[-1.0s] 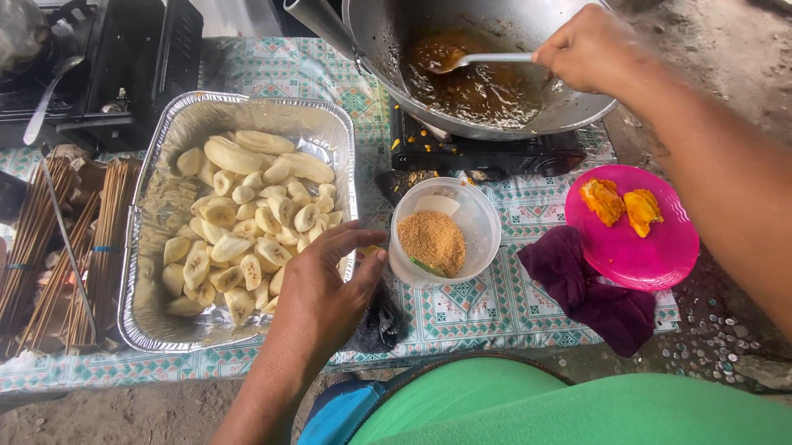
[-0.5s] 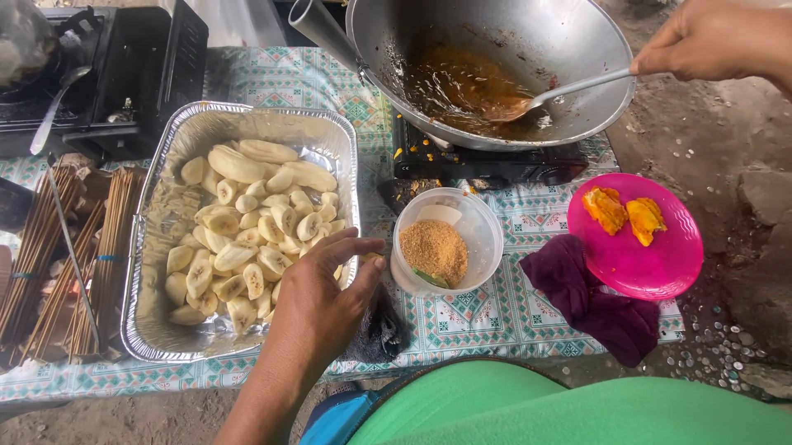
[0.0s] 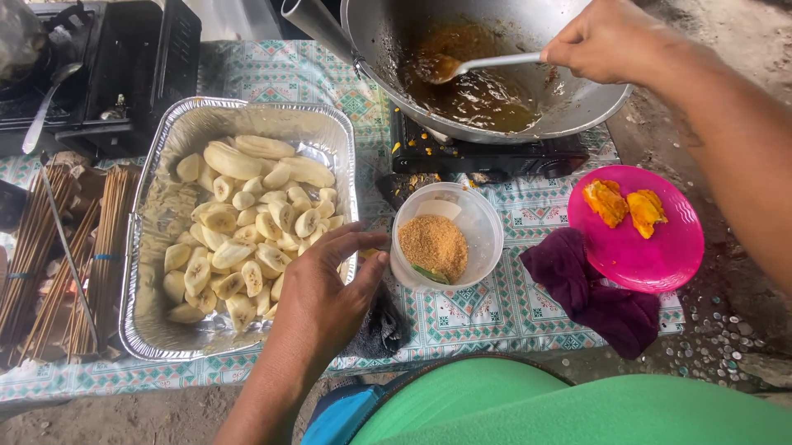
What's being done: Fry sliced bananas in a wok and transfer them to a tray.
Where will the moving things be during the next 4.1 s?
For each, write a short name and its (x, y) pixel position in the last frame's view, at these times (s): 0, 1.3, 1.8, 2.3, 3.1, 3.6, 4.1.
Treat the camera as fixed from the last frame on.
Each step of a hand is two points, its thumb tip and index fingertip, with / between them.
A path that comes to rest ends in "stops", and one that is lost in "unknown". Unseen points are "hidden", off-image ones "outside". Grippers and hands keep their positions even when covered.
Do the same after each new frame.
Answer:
long metal cooking spoon: (493, 59) (515, 67) (505, 78) (524, 91) (510, 76) (556, 52) (593, 37)
left hand: (379, 260)/(381, 241) (378, 270)/(376, 254) (384, 259)/(384, 243) (390, 245)/(347, 188) (399, 252)/(370, 201) (398, 246)/(374, 200) (402, 242)/(375, 197)
right hand: (553, 52)/(556, 56) (581, 65)/(583, 68) (578, 67)/(580, 69) (584, 91)/(580, 82) (571, 79)/(563, 73) (617, 79)/(611, 53) (646, 85)/(646, 54)

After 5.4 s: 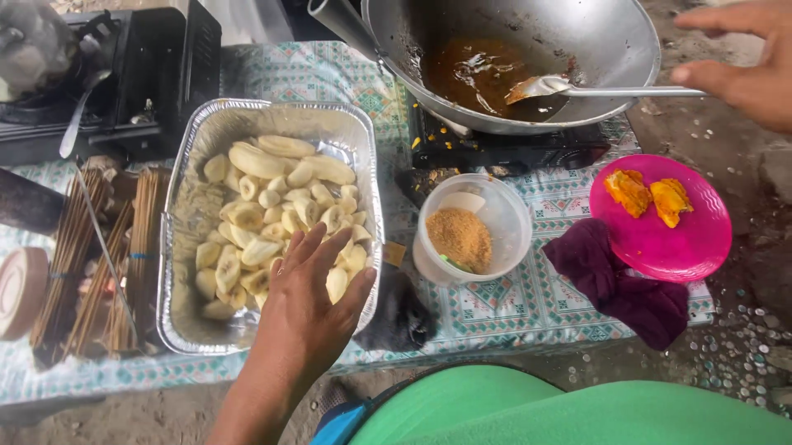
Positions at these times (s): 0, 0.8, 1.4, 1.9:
handful of banana slices: (272, 232) (272, 232) (272, 221) (260, 214)
left hand: (370, 274)/(345, 230) (280, 271)/(239, 183) (281, 266)/(272, 192) (278, 233)/(274, 194)
right hand: (677, 87)/(677, 39) (317, 244)/(340, 161) (298, 250)/(318, 194) (282, 223)/(289, 192)

